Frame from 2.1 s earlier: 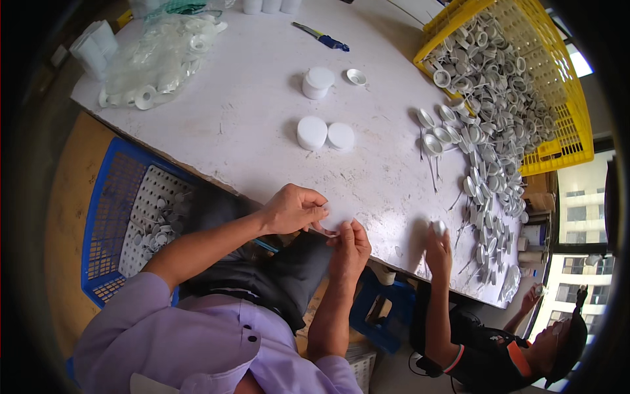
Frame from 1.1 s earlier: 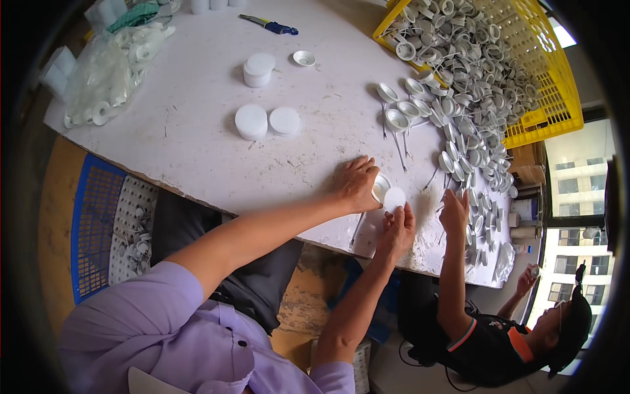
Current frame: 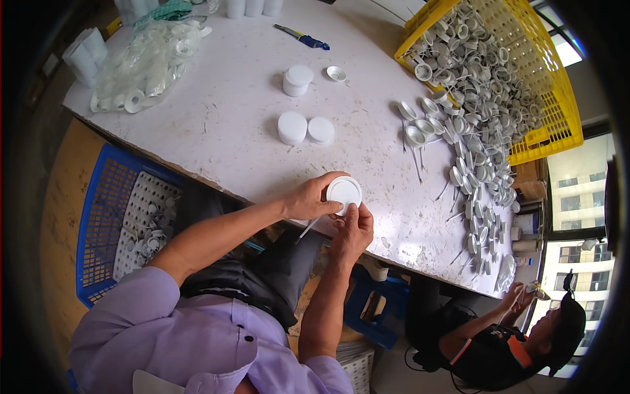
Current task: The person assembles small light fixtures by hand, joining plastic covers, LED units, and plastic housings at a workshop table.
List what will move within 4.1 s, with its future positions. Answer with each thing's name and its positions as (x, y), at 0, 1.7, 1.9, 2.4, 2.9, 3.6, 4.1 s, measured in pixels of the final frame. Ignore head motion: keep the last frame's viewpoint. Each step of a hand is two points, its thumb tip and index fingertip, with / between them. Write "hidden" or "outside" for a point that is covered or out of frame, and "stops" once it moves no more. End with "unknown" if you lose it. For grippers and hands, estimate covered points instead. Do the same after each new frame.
white round plastic cover disc: (344, 195) (328, 187) (299, 179) (148, 211) hidden hidden hidden
white round light housing with wire: (344, 193) (327, 186) (293, 177) (144, 209) hidden hidden hidden
white round plastic cover disc: (292, 124) (292, 124) (292, 124) (292, 124) (295, 125) (298, 189) (309, 200)
left hand: (340, 207)/(348, 179) (325, 197)/(337, 173) (297, 191)/(306, 166) (148, 212)/(146, 205) (146, 251)/(142, 246) (298, 192)/(296, 193) (305, 204)/(306, 206)
right hand: (355, 205)/(355, 204) (339, 195)/(345, 201) (309, 187)/(316, 192) (310, 132)/(322, 139) (316, 130)/(320, 140) (316, 198)/(312, 200) (321, 208)/(319, 209)

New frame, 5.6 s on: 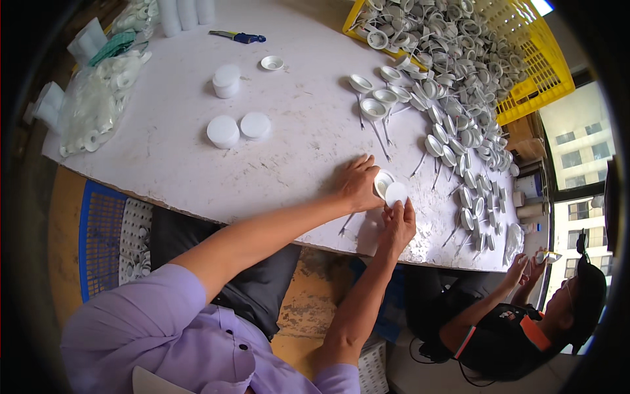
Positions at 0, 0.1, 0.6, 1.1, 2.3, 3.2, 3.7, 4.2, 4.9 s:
white round plastic cover disc: (396, 194) (384, 196) (268, 191) (238, 187) (208, 187) hidden hidden hidden hidden
white round light housing with wire: (383, 183) (371, 185) (265, 187) (244, 185) (213, 186) hidden hidden hidden hidden
white round plastic cover disc: (222, 129) (222, 129) (222, 129) (222, 129) (222, 129) (234, 131) (236, 156) (245, 200) (259, 209)
left hand: (383, 201)/(374, 167) (370, 204)/(364, 165) (265, 212)/(264, 167) (245, 191)/(246, 169) (213, 194)/(213, 170) (144, 275)/(139, 271) (164, 227)/(170, 223) (242, 205)/(249, 205) (245, 212)/(251, 203)
right hand: (399, 202)/(405, 197) (386, 204)/(392, 196) (282, 198)/(290, 185) (258, 193)/(265, 181) (224, 191)/(232, 188) (249, 130)/(257, 136) (257, 157)/(256, 164) (266, 205)/(265, 204) (283, 210)/(279, 206)

